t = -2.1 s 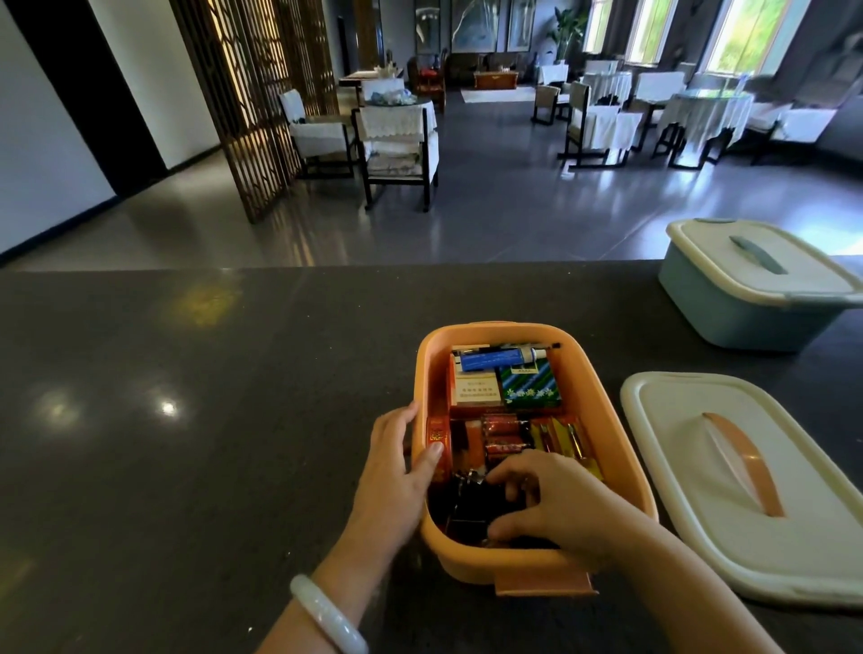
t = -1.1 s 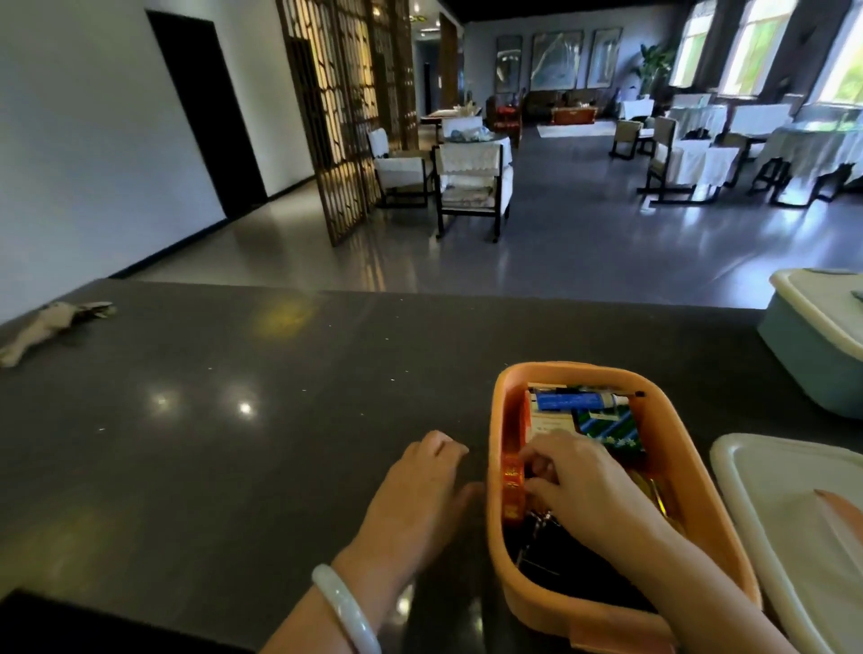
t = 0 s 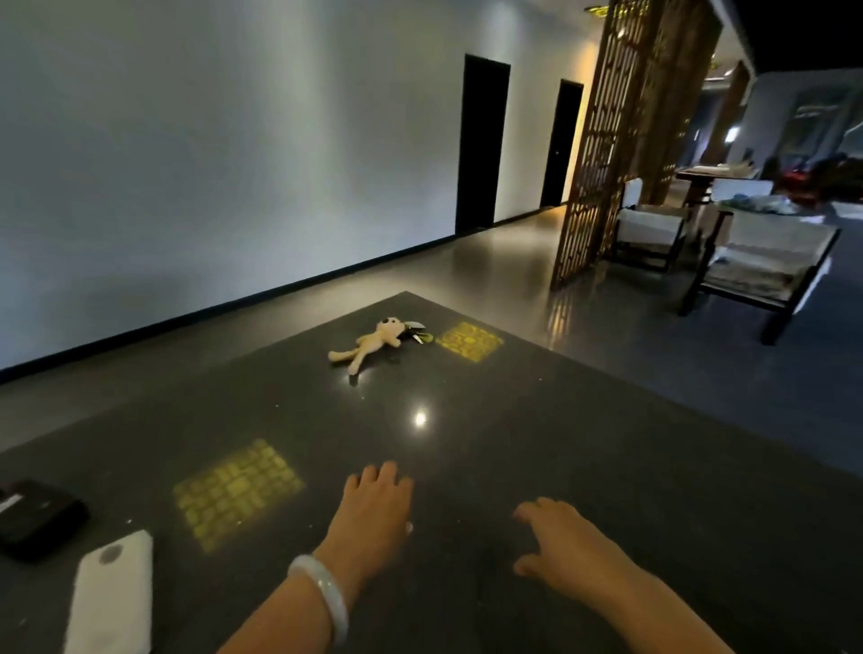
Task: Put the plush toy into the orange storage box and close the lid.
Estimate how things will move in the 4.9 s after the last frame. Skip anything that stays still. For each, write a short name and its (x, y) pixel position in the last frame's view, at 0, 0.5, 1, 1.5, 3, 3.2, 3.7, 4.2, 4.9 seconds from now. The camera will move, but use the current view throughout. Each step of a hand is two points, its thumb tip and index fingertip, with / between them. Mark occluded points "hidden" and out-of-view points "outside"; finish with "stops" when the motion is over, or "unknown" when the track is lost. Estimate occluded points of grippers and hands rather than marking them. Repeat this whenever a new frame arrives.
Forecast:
beige plush bear keychain with keys: (376, 341) (376, 341) (376, 341) (412, 405) (562, 598) (626, 629) outside hidden hidden
left hand: (414, 518)/(409, 481) (348, 442)/(322, 423) (350, 442)/(324, 420) (348, 443)/(325, 422) (464, 516)/(483, 501) (515, 547)/(528, 534) outside unknown
right hand: (508, 561)/(506, 506) (412, 453)/(418, 424) (340, 378)/(347, 358) (417, 455)/(418, 439) (553, 618)/(541, 570) (616, 650)/(611, 593) outside unknown

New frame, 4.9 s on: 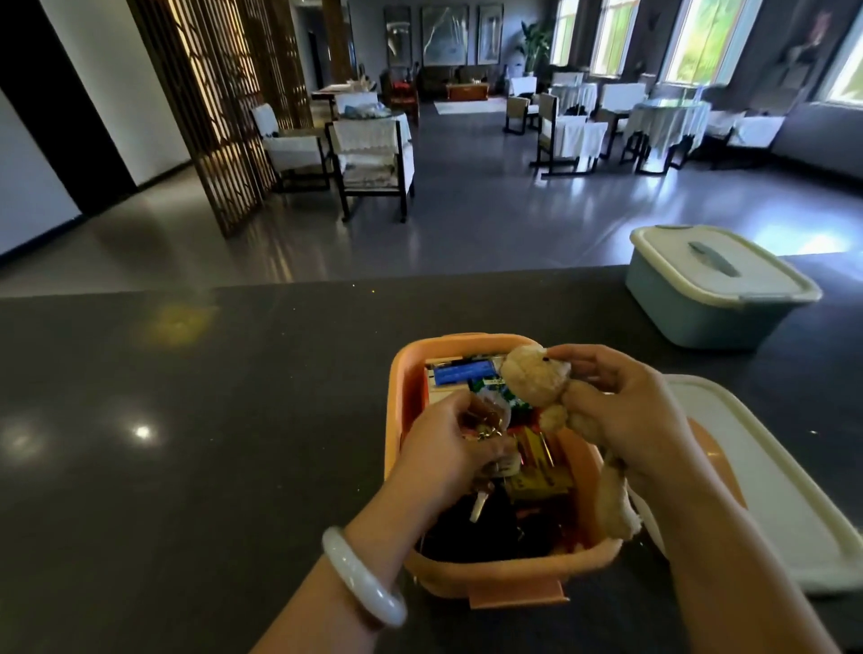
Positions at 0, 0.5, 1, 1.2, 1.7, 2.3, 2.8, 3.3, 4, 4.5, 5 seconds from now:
beige plush bear keychain with keys: (566, 402) (578, 419) (498, 453) (486, 461) (510, 455) (505, 469) (505, 473) (508, 465) (501, 479) stops
left hand: (512, 435)/(505, 408) (511, 452)/(502, 410) (489, 441)/(482, 412) (473, 435)/(481, 406) (486, 465)/(484, 419) (495, 497)/(501, 436) (486, 501)/(495, 454) (495, 484)/(506, 444) (715, 429)/(703, 400) (671, 453)/(627, 433) (655, 438)/(614, 426)
right hand: (564, 385)/(549, 353) (568, 388)/(561, 365) (515, 429)/(511, 408) (513, 445)/(511, 423) (535, 433)/(532, 403) (530, 456)/(520, 415) (532, 463)/(521, 421) (536, 454)/(524, 411) (749, 427)/(726, 385) (776, 447)/(768, 438) (785, 451)/(778, 432)

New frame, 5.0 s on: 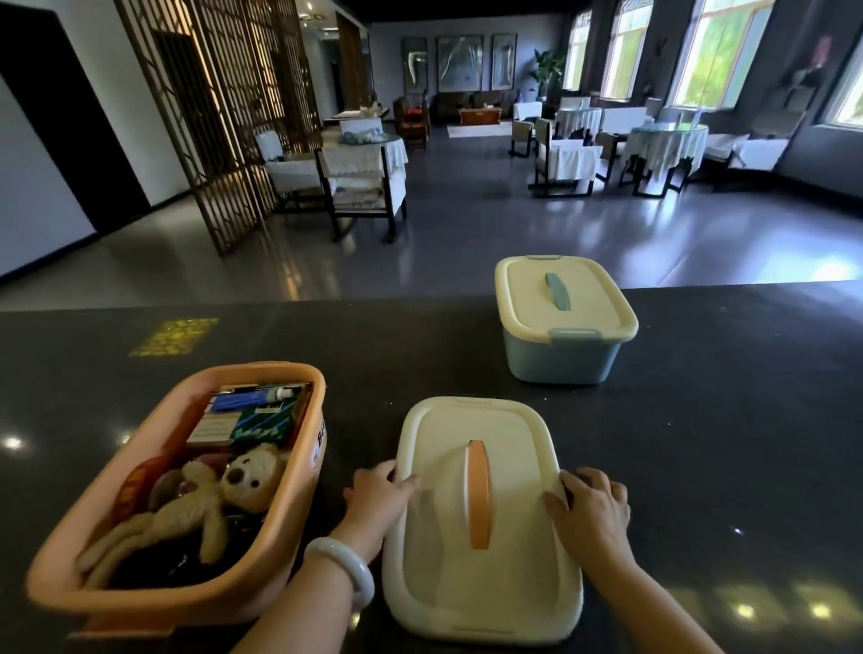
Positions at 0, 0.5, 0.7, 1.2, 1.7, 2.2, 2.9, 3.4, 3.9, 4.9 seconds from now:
cream lid with orange handle: (480, 512) (392, 419) (275, 431) (216, 480) (236, 474) (212, 475) (223, 469) stops
left hand: (416, 472)/(397, 458) (313, 373)/(282, 331) (172, 391)/(163, 360) (108, 452)/(120, 421) (122, 453)/(126, 419) (156, 467)/(177, 421) (155, 468)/(176, 422) (253, 397)/(262, 366) (245, 399)/(258, 367) (241, 400)/(237, 386)
right hand: (548, 492)/(560, 471) (470, 399)/(484, 377) (360, 397)/(382, 372) (286, 456)/(308, 421) (287, 451)/(314, 441) outside/(149, 496) (115, 610)/(159, 491) (226, 444)/(230, 427) (263, 371)/(273, 375) (268, 378)/(278, 347)

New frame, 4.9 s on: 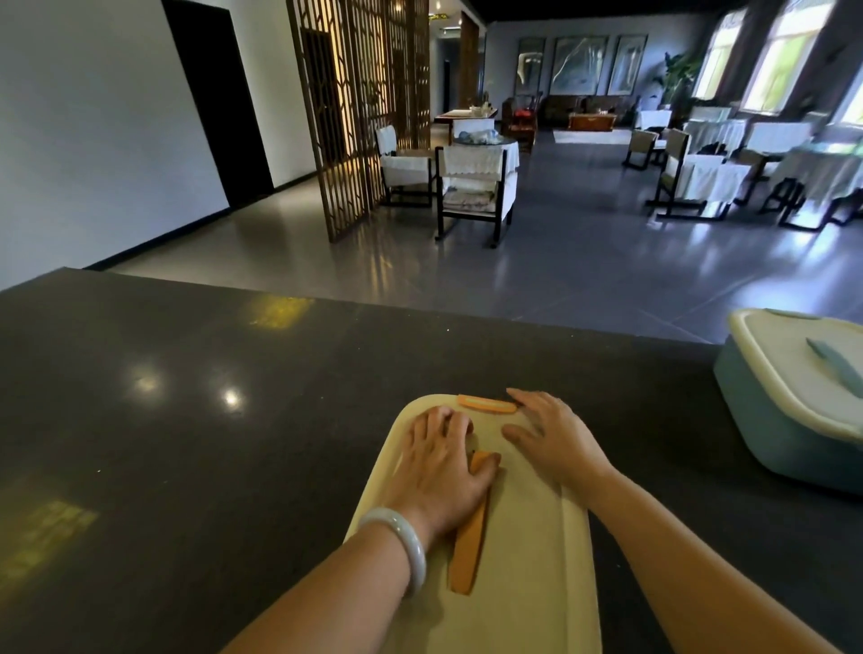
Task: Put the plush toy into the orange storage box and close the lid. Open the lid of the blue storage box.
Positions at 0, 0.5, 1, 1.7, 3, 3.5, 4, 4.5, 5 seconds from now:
orange storage box: (472, 553) (473, 578) (506, 541) (524, 506) (553, 357) stops
cream lid with orange handle: (475, 533) (473, 543) (508, 514) (526, 465) (558, 319) stops
blue storage box: (798, 415) (798, 415) (798, 415) (798, 415) (798, 415) (798, 415) (838, 426) (841, 500) (743, 541)
cream lid with blue handle: (813, 368) (813, 368) (813, 368) (813, 368) (813, 368) (813, 368) outside outside (770, 505)
left hand: (496, 456)/(475, 430) (409, 546)/(388, 485) (405, 435)/(399, 403) (429, 449)/(421, 410) (485, 318)/(481, 331) (625, 438)/(607, 418) (708, 449)/(682, 430) (771, 464)/(715, 441) (651, 506)/(614, 456)
right hand: (505, 426)/(509, 388) (549, 552)/(585, 507) (539, 621)/(557, 617) (640, 487)/(664, 449) (639, 345)/(661, 338) (850, 442)/(838, 459) (856, 438)/(841, 449) (857, 546)/(846, 545) outside

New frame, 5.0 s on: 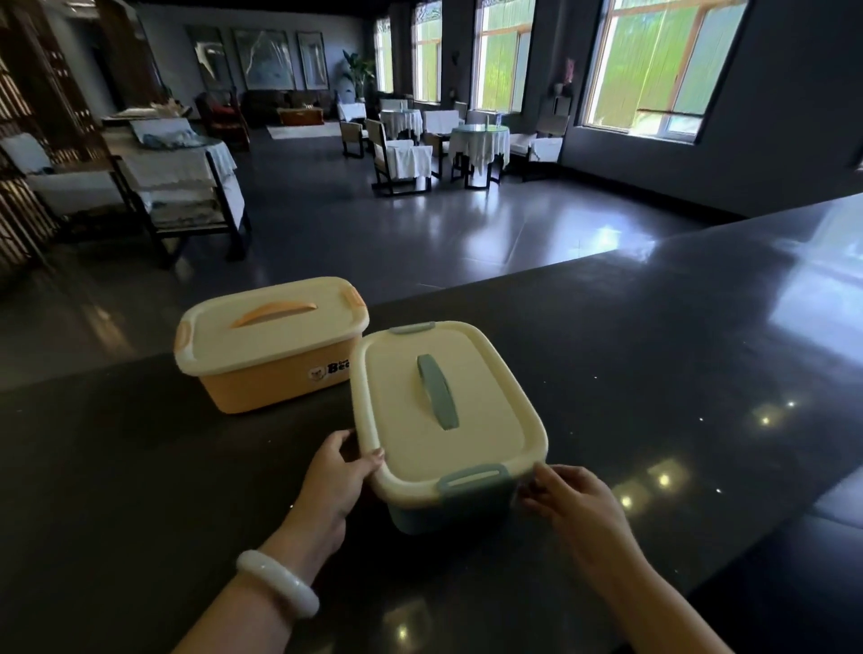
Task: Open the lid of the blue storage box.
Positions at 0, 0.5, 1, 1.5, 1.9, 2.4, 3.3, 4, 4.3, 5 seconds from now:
blue storage box: (445, 438) (283, 565) outside outside outside stops
cream lid with blue handle: (444, 405) (263, 532) outside outside outside outside outside outside outside outside
left hand: (380, 449)/(349, 423) (151, 591)/(131, 552) outside outside outside outside outside outside outside outside
right hand: (537, 465)/(538, 470) (355, 510)/(369, 469) (75, 629)/(126, 556) outside outside outside outside outside outside outside

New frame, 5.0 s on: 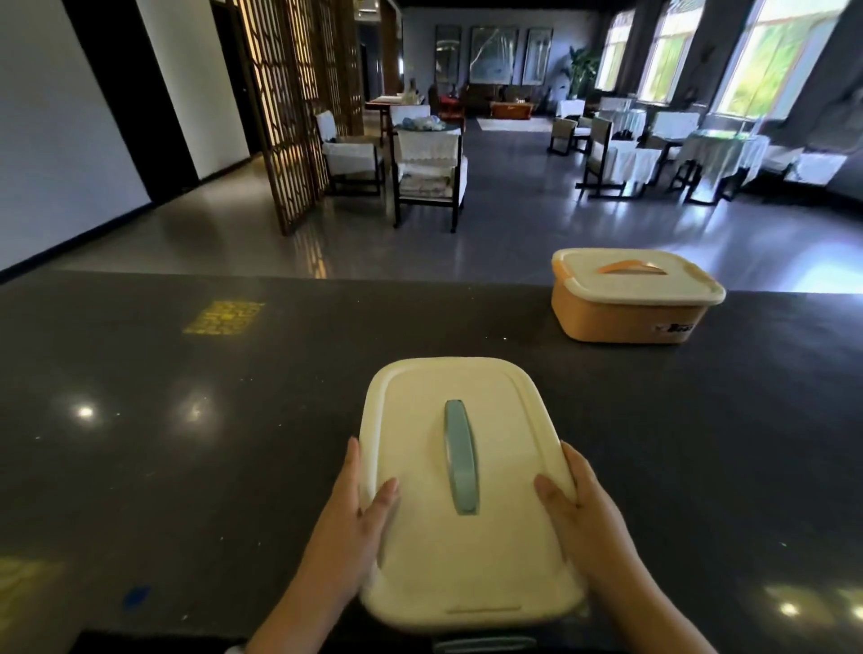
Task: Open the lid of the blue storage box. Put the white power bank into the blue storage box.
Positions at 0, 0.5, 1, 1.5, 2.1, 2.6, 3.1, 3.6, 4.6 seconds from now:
blue storage box: (468, 519) (468, 519) (468, 519) (468, 519) (468, 519) (435, 493) (350, 451) (357, 448) hidden
cream lid with blue handle: (465, 479) (580, 419) (734, 465) (682, 489) (664, 473) (664, 473) (664, 473) (664, 473) hidden
left hand: (393, 472)/(353, 431) (501, 403)/(445, 356) (679, 454)/(621, 409) (646, 485)/(601, 443) (576, 425)/(548, 382) (329, 480)/(326, 465) (259, 428)/(268, 419) (260, 430)/(256, 422) outside
right hand: (535, 472)/(559, 438) (649, 421)/(669, 385) (803, 477)/(819, 449) (751, 490)/(775, 468) (622, 466)/(621, 432) (497, 477)/(520, 438) (417, 436)/(446, 404) (414, 433)/(438, 404) outside

